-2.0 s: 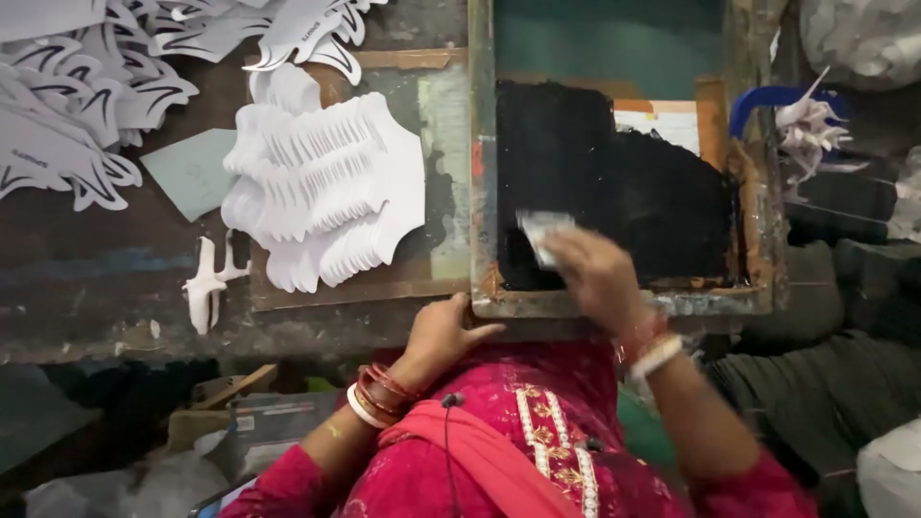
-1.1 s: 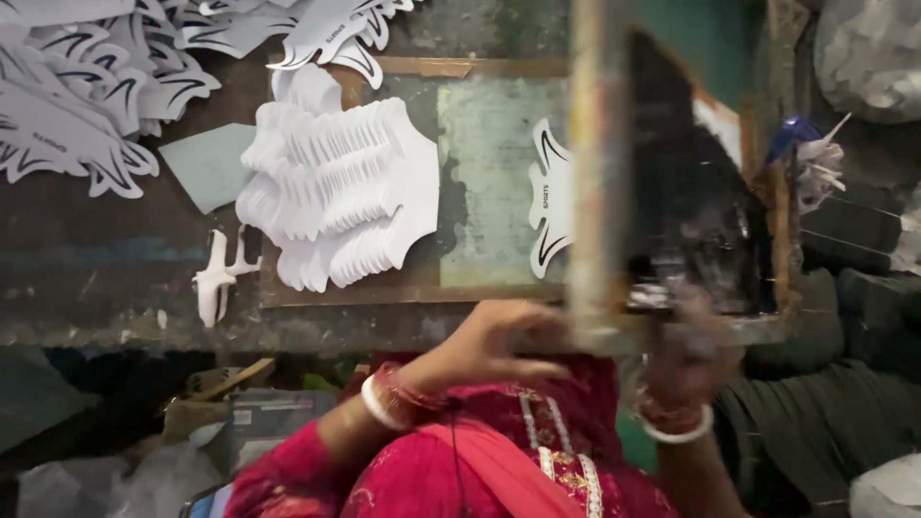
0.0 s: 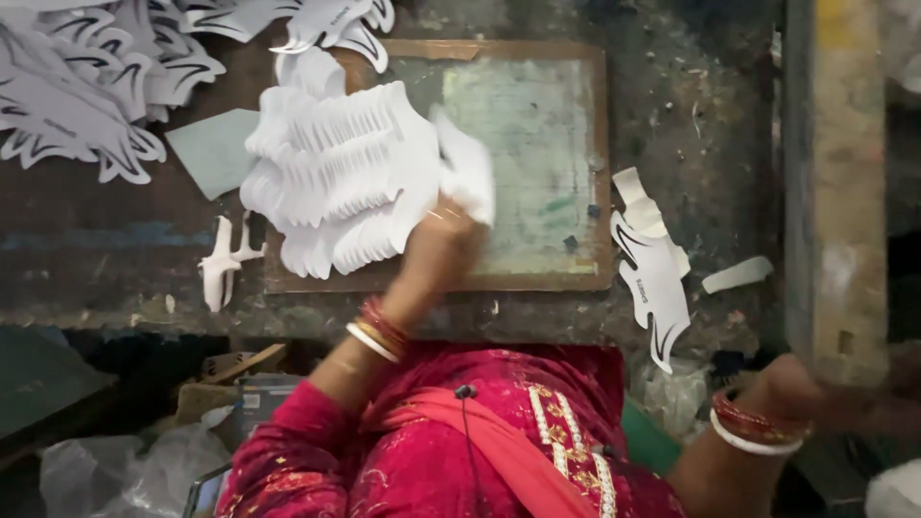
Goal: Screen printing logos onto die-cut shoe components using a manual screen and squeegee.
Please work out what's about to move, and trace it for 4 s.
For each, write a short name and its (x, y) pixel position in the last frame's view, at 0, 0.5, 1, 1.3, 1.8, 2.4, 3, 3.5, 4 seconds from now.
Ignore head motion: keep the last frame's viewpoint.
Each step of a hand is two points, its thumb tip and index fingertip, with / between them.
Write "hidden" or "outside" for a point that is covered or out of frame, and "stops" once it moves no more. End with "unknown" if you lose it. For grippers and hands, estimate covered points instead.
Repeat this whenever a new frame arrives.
wooden screen printing frame: (842, 180) (827, 196) (744, 175) (649, 153) (645, 155) (761, 166) (857, 182) (852, 196) (840, 212)
small squeegee: hidden hidden hidden (561, 235) (555, 205) hidden hidden hidden hidden
white die-cut shoe piece: (465, 170) (559, 146) (556, 178) (557, 178) (559, 178) (562, 178) hidden hidden hidden
white die-cut shoe piece: hidden hidden hidden hidden hidden hidden hidden (511, 188) (563, 167)
left hand: (479, 238)/(477, 235) (567, 207)/(580, 190) (575, 285)/(584, 269) (508, 322)/(483, 302) (490, 325)/(468, 304) (542, 267)/(550, 240) (403, 111)/(380, 96) (518, 247)/(517, 241) (561, 244)/(581, 222)
right hand: (853, 314)/(909, 319) (857, 359)/outside (797, 311)/(836, 283) (579, 249)/(569, 233) (569, 217)/(554, 204) (781, 311)/(810, 305) (852, 313)/(916, 325) (871, 367)/(913, 364) (911, 367)/outside

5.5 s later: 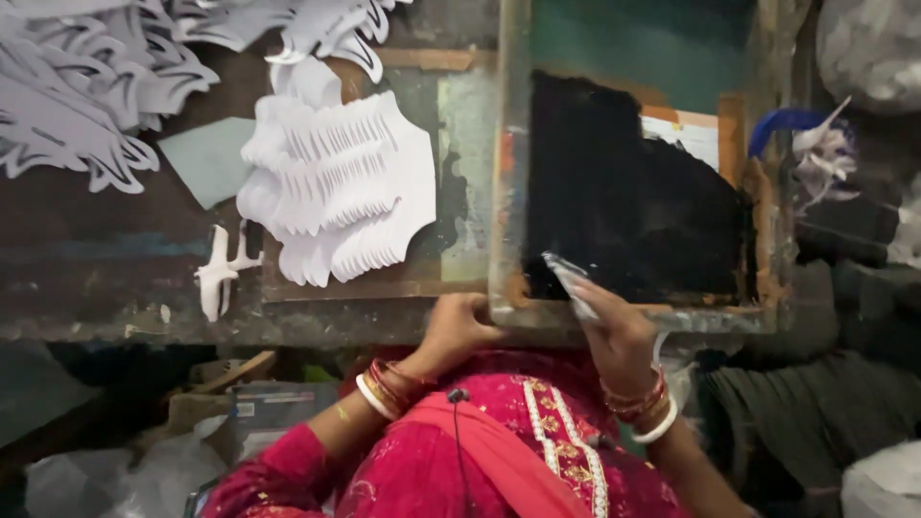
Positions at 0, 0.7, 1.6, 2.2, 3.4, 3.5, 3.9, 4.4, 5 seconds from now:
wooden screen printing frame: (645, 155) (861, 157) (858, 225) (838, 227) (830, 224) (835, 225) (758, 220) (644, 165) (641, 160)
small squeegee: (571, 283) hidden hidden hidden hidden hidden hidden (628, 262) (557, 134)
white die-cut shoe piece: hidden (548, 131) (320, 12) (320, 12) (320, 12) (320, 12) (320, 12) hidden hidden
white die-cut shoe piece: hidden hidden (536, 136) (547, 176) (557, 171) (554, 171) (553, 185) hidden hidden
left hand: (517, 334)/(508, 310) (515, 119)/(513, 100) (551, 200)/(563, 179) (548, 246)/(568, 229) (565, 234)/(570, 218) (564, 232)/(570, 219) (562, 294)/(576, 281) (508, 318)/(481, 304) (504, 325)/(476, 312)
right hand: (581, 306)/(577, 285) (900, 365)/outside (854, 365)/(898, 416) (889, 371)/outside (873, 370)/outside (896, 376)/outside (813, 342)/(831, 321) (637, 269)/(632, 257) (560, 144)/(554, 130)

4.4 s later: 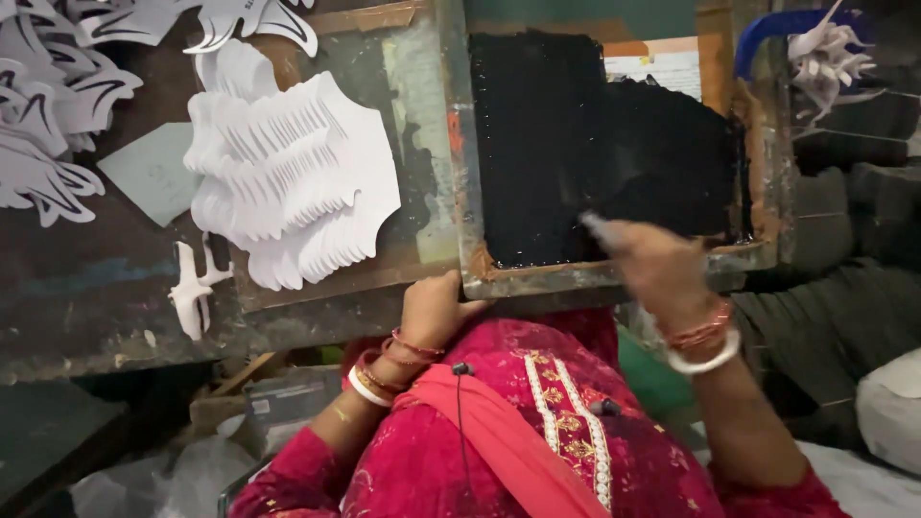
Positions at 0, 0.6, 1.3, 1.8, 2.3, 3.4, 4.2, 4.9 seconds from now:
wooden screen printing frame: (612, 122) (607, 118) (698, 120) (781, 113) hidden (813, 166) (615, 113) (621, 115)
small squeegee: (602, 230) (512, 101) hidden hidden hidden hidden (530, 187) (565, 263)
fanned stack of white die-cut blanks: (294, 176) (294, 176) (294, 176) (294, 176) (280, 182) (320, 158) stops
white die-cut shoe piece: hidden hidden (517, 149) (441, 52) outside stops
left hand: (488, 301)/(459, 289) (484, 309)/(455, 297) (507, 265)/(525, 243) (398, 67)/(399, 73) (313, 184)/(253, 147) (524, 209)/(544, 181) (488, 312)/(460, 293) (498, 326)/(492, 300)
right hand: (612, 237)/(605, 225) (518, 112)/(508, 97) (739, 299)/(754, 286) (830, 305)/(890, 323) unknown

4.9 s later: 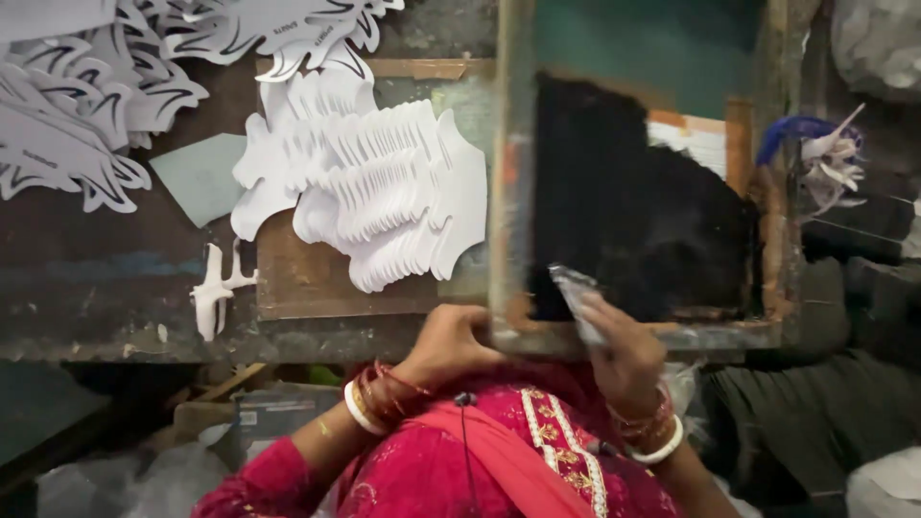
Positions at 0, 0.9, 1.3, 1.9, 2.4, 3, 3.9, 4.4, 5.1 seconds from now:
wooden screen printing frame: (645, 170) (828, 217) (824, 213) (837, 222) (828, 229) (644, 164) (657, 169) (795, 186) (838, 222)
small squeegee: (578, 301) hidden hidden hidden hidden (559, 260) (605, 306) hidden hidden
white die-cut shoe piece: hidden (465, 162) (457, 167) (537, 162) (553, 174) hidden hidden (555, 187) hidden
left hand: (509, 355)/(504, 329) (481, 202)/(472, 176) (523, 219)/(529, 181) (546, 232)/(557, 212) (553, 244)/(575, 226) (504, 336)/(481, 310) (536, 368)/(538, 333) (526, 140)/(519, 130) (563, 184)/(576, 160)
right hand: (591, 334)/(584, 309) (872, 400)/(920, 406) (852, 450)/(900, 470) (876, 371)/outside (869, 371)/outside (581, 272)/(566, 248) (611, 320)/(611, 301) (839, 356)/(880, 347) (823, 356)/(879, 369)

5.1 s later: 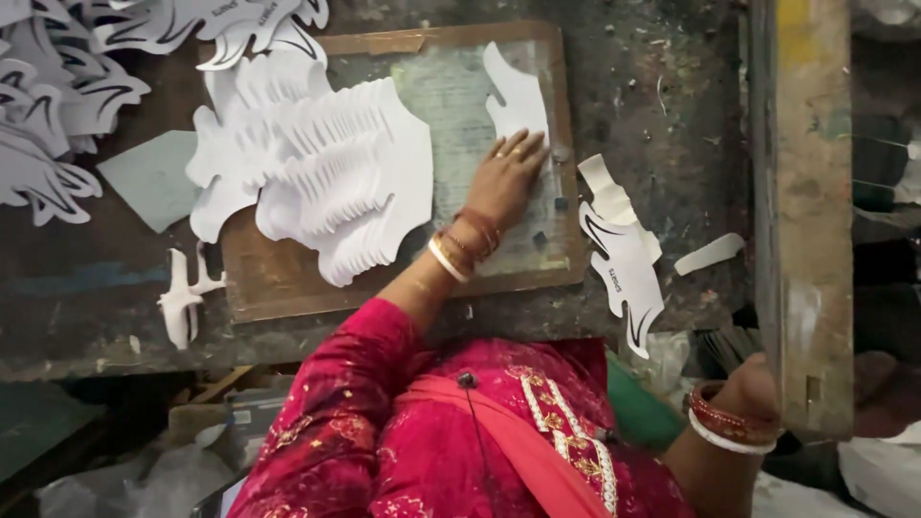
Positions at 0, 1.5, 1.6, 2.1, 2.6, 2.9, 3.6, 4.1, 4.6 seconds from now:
wooden screen printing frame: (806, 209) (616, 150) (613, 150) (740, 167) (798, 194) (818, 211) (823, 214) (623, 157) (614, 157)
small squeegee: hidden (529, 235) (532, 291) hidden hidden hidden hidden (545, 269) (523, 162)
white die-cut shoe piece: (518, 108) hidden hidden (529, 180) hidden hidden hidden hidden hidden
white die-cut shoe piece: hidden hidden hidden hidden hidden (488, 198) (533, 163) hidden hidden
left hand: (534, 180)/(546, 156) (475, 332)/(452, 318) (473, 335)/(453, 320) (493, 218)/(491, 215) (353, 100)/(336, 87) (492, 280)/(509, 255) (543, 240)/(554, 227) (498, 320)/(483, 310) (480, 336)/(457, 322)
right hand: (796, 346)/(850, 358) (542, 250)/(518, 236) (545, 309)/(522, 290) (734, 319)/(785, 332) (816, 352)/(875, 381) (813, 348)/(858, 389) (869, 358)/outside (567, 286)/(557, 263) (536, 172)/(518, 153)

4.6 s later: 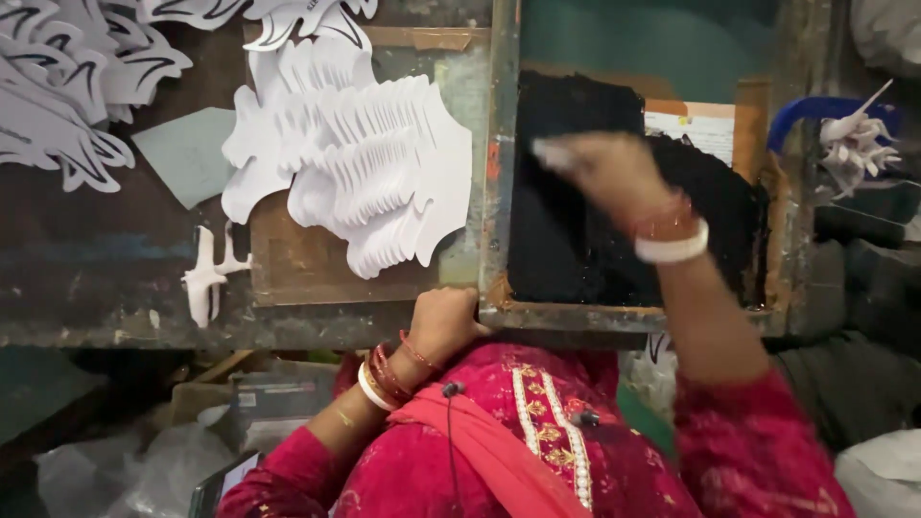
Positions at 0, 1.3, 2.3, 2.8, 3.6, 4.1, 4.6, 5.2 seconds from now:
wooden screen printing frame: (648, 155) (866, 220) (891, 250) (898, 248) (897, 249) (671, 168) (651, 156) (647, 161)
small squeegee: (555, 154) hidden hidden hidden hidden (614, 271) (562, 214) (562, 294)
white die-cut shoe piece: hidden hidden hidden (476, 191) (559, 159) hidden hidden hidden
left hand: (495, 327)/(472, 311) (404, 111)/(383, 88) (520, 217)/(532, 192) (480, 254)/(492, 234) (552, 236)/(580, 215) (517, 306)/(503, 290) (500, 323)/(478, 305) (502, 332)/(475, 317)
right hand: (568, 165)/(551, 144) (859, 352)/(917, 400) (861, 371)/outside (867, 362)/outside (883, 356)/outside (645, 292)/(641, 271) (558, 223)/(544, 202) (575, 306)/(549, 285)

